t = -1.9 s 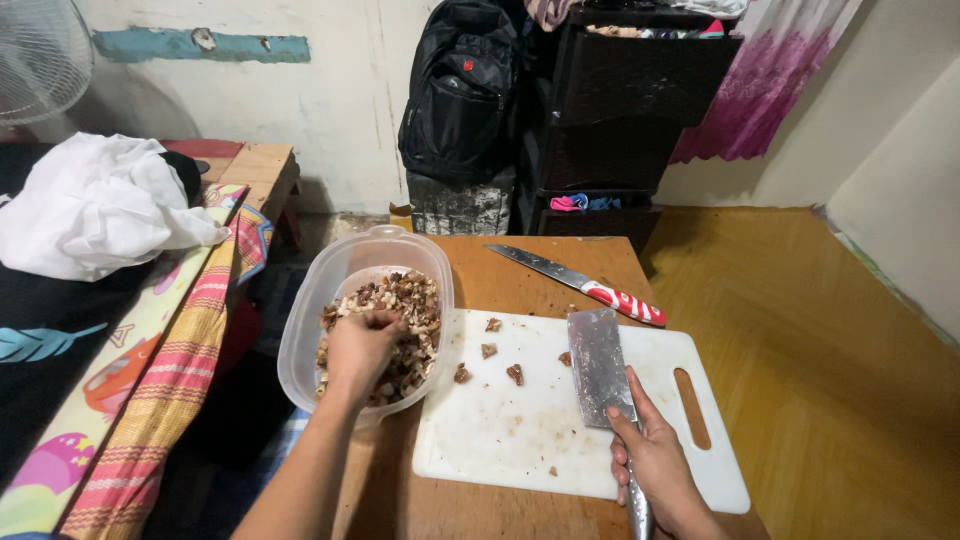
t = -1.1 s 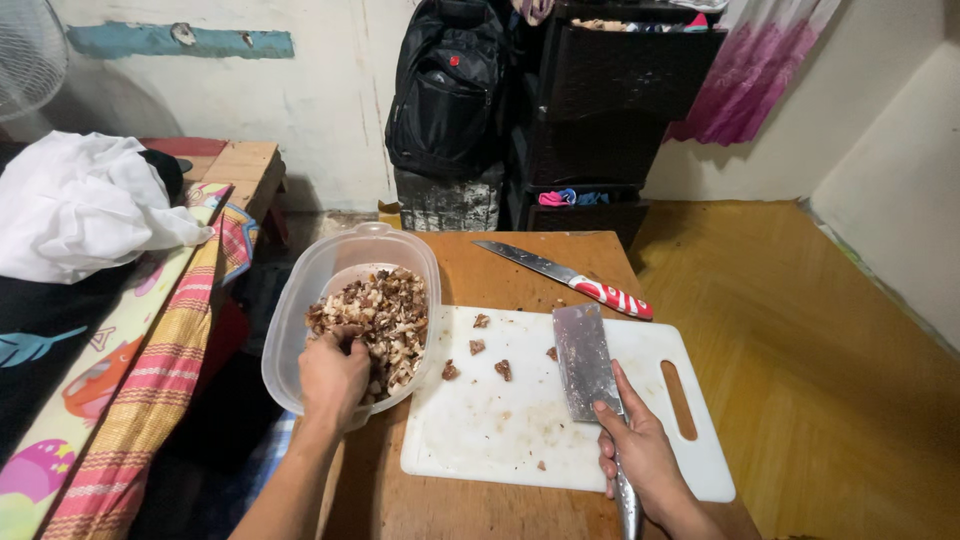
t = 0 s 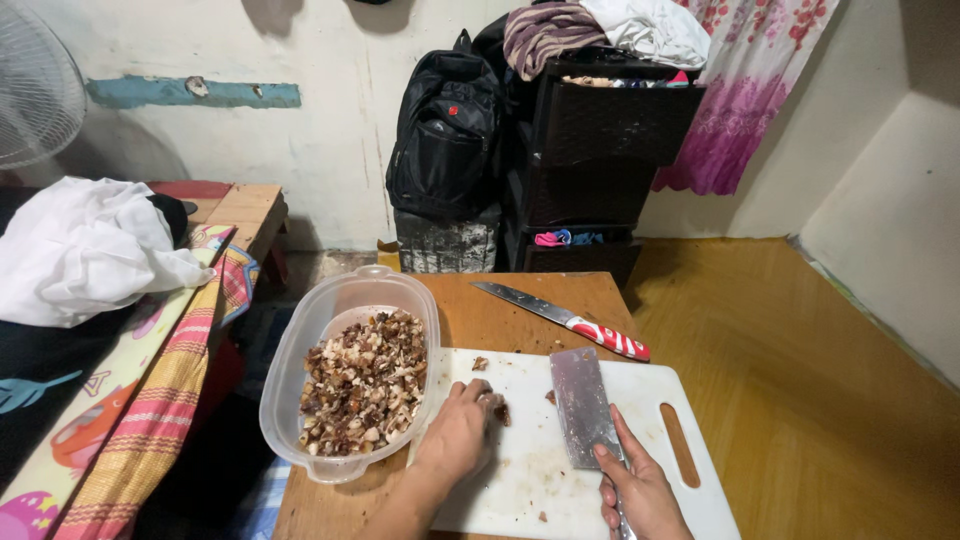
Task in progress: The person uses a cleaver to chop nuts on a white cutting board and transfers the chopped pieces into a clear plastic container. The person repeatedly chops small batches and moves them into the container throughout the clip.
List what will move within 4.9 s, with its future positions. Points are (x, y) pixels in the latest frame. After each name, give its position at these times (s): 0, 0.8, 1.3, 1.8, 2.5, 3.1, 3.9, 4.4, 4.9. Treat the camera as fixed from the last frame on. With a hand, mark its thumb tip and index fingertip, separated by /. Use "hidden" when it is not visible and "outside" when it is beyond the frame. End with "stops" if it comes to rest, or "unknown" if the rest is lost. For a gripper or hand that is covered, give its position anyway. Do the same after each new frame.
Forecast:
steel cleaver: (590, 429) (585, 429) (537, 439) (522, 441) (507, 426) (490, 399) (548, 431) (529, 440) (524, 443)
left hand: (483, 423)/(494, 403) (498, 423)/(503, 417) (498, 417)/(491, 418) (489, 421)/(488, 420) (487, 433)/(491, 425) (493, 441)/(493, 425) (505, 420)/(498, 418) (495, 427)/(492, 425) (498, 431)/(493, 423)
right hand: (592, 445)/(611, 410) (589, 446)/(606, 409) (550, 469)/(549, 413) (541, 475)/(533, 416) (531, 476)/(525, 412) (518, 453)/(509, 392) (560, 463)/(563, 408) (554, 477)/(542, 415) (540, 471)/(523, 404)

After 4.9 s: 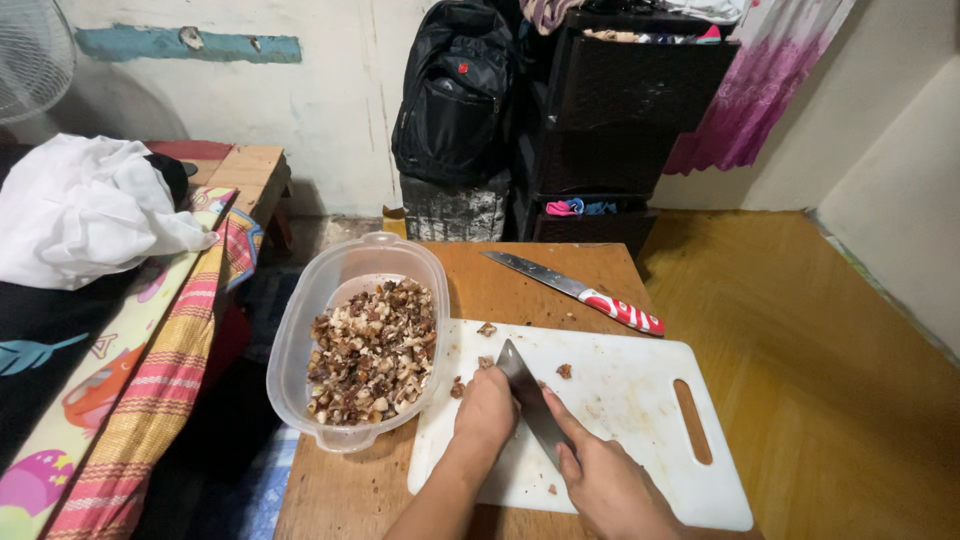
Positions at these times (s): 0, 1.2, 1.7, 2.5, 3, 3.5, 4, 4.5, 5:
steel cleaver: (538, 414) (588, 424) (549, 434) (559, 414) (563, 413) (563, 408) (566, 409) (566, 407) (539, 405)
left hand: (509, 400)/(504, 392) (519, 402)/(509, 386) (515, 391)/(511, 382) (372, 356)/(381, 348) (374, 355)/(379, 345) (486, 364)/(486, 344) (478, 368)/(479, 353) (498, 368)/(493, 367) (494, 372)/(491, 371)
right hand: (555, 442)/(538, 375) (595, 458)/(605, 407) (557, 469)/(566, 414) (561, 440)/(573, 387) (570, 441)/(580, 391) (572, 442)/(581, 391) (579, 445)/(585, 392) (578, 443)/(585, 389) (561, 443)/(559, 386)

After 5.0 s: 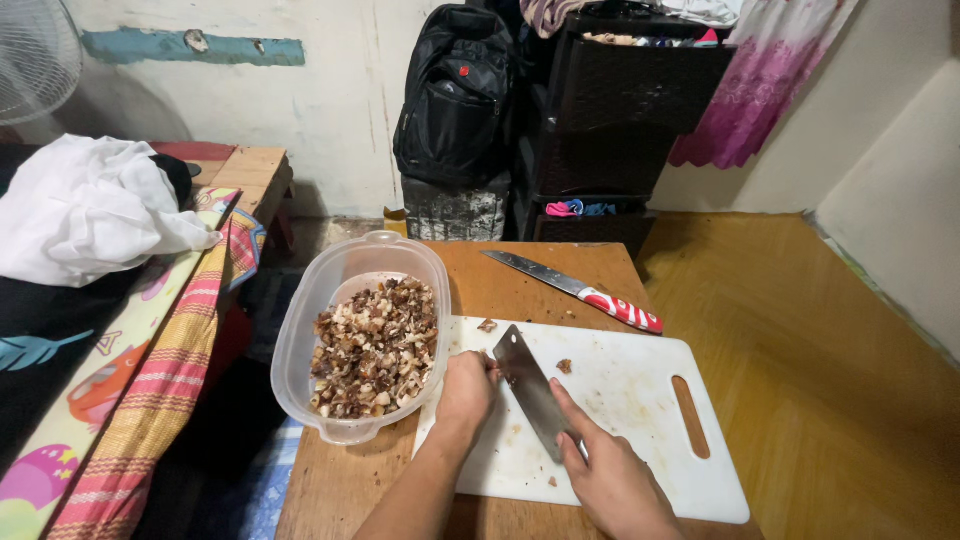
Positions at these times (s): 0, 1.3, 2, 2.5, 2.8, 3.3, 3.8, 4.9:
steel cleaver: (540, 403) (502, 361) (485, 337) (483, 339) (494, 357) (483, 346) (495, 353) (595, 383)
right hand: (562, 442)/(560, 385) (522, 401)/(516, 345) (510, 390)/(498, 334) (515, 390)/(495, 335) (525, 411)/(510, 355) (526, 418)/(503, 355) (523, 403)/(511, 349) (605, 404)/(616, 365)

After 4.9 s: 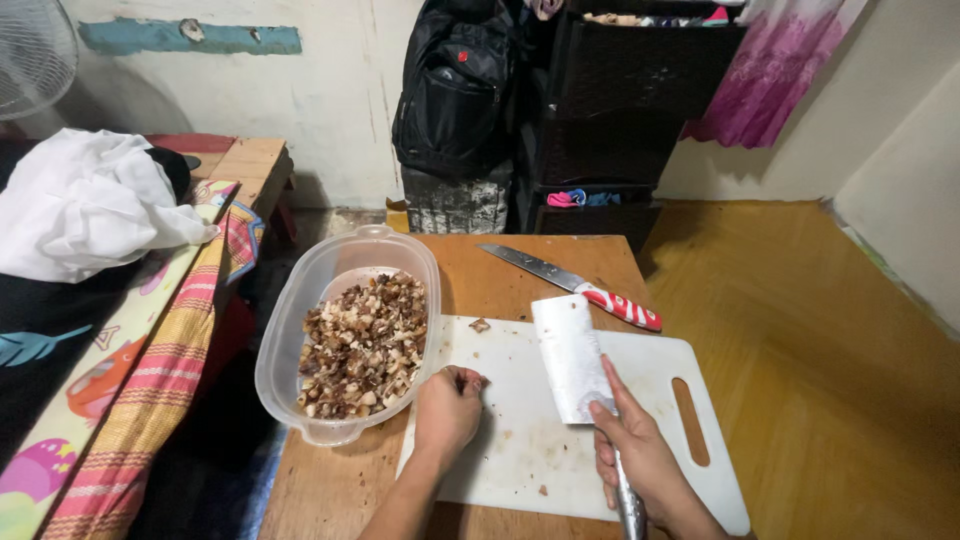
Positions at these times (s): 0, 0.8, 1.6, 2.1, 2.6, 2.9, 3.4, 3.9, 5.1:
steel cleaver: (579, 381) (539, 393) (572, 412) (562, 388) (575, 368) (589, 376) (571, 381) (546, 397) (558, 406)
brown nut piece: (478, 324) (478, 324) (478, 324) (478, 324) (478, 324) (485, 339) (497, 363) (498, 371) hidden
left hand: (475, 380)/(476, 382) (477, 379)/(479, 369) (515, 383)/(540, 371) (372, 338)/(393, 311) (394, 334)/(410, 301) (461, 329)/(470, 319) (495, 371)/(501, 364) (500, 372)/(497, 372) (487, 360)/(483, 367)
right hand: (589, 403)/(602, 362) (558, 439)/(548, 379) (616, 446)/(565, 418) (603, 431)/(576, 399) (607, 415)/(598, 381) (610, 413)/(608, 379) (585, 424)/(592, 387) (566, 431)/(565, 383) (577, 433)/(575, 393)

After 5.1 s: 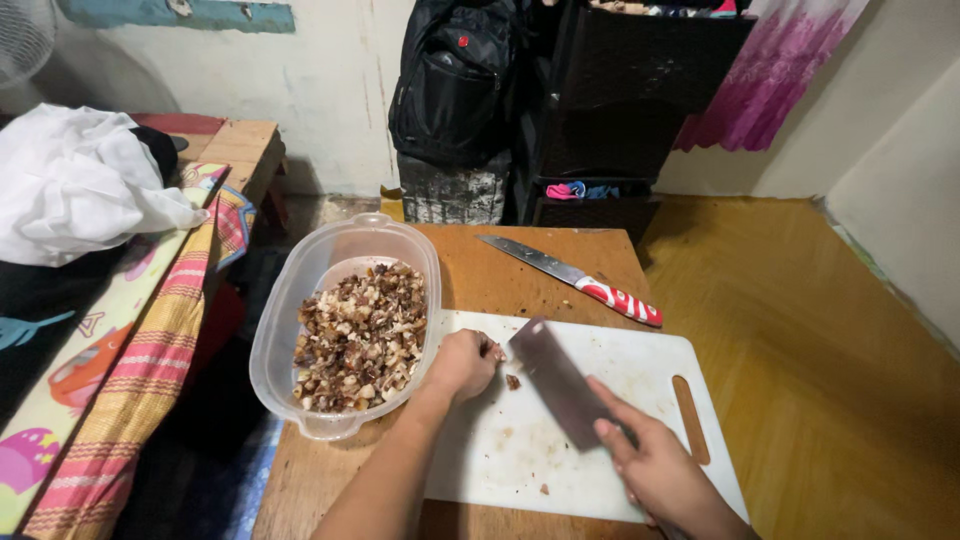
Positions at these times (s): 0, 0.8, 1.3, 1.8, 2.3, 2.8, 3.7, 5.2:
steel cleaver: (571, 397) (569, 398) (565, 405) (564, 410) (550, 408) (496, 357) (584, 398) (508, 377)
left hand: (495, 349)/(491, 356) (500, 351)/(496, 354) (505, 376)/(500, 366) (514, 375)/(502, 378) (504, 374)/(497, 371) (512, 381)/(505, 379) (512, 381)/(520, 336) (332, 341)/(338, 335)
right hand: (591, 426)/(588, 385) (588, 432)/(592, 393) (590, 449)/(587, 404) (588, 445)/(588, 394) (584, 456)/(566, 394) (527, 420)/(511, 361) (596, 423)/(603, 381) (517, 401)/(535, 357)

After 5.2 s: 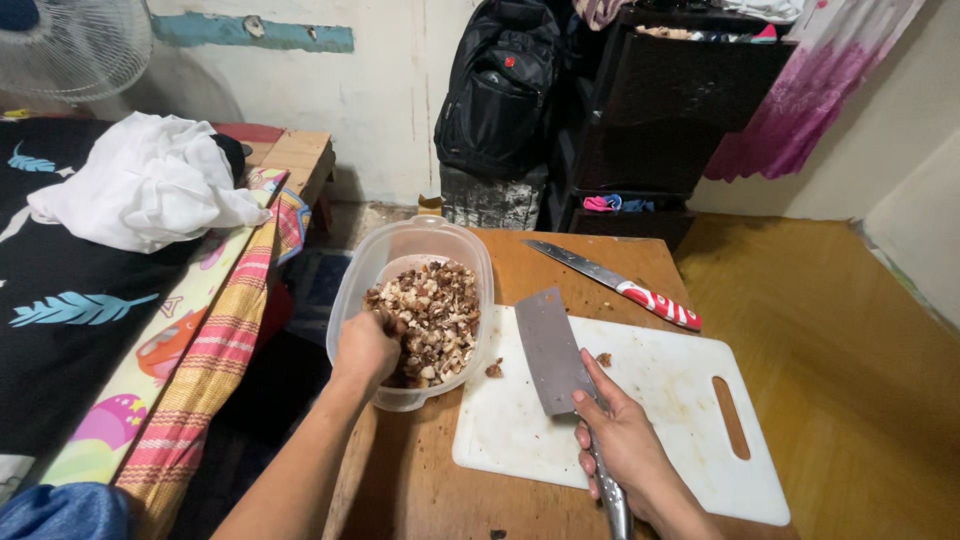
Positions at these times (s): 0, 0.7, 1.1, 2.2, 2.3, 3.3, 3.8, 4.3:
steel cleaver: (559, 372) (570, 396) (575, 400) (592, 401) (592, 402) (579, 400) (542, 348) (537, 334)
left hand: (393, 333)/(398, 329) (517, 366)/(513, 365) (518, 370)/(521, 374) (553, 382)/(546, 378) (552, 382)/(546, 377) (544, 392)/(541, 386) (542, 388)/(538, 387) (535, 353)/(535, 357)
right hand: (569, 393)/(584, 356) (578, 418)/(589, 382) (584, 421)/(596, 385) (599, 430)/(613, 391) (600, 430)/(613, 391) (607, 439)/(597, 387) (569, 396)/(561, 344) (562, 382)/(556, 332)

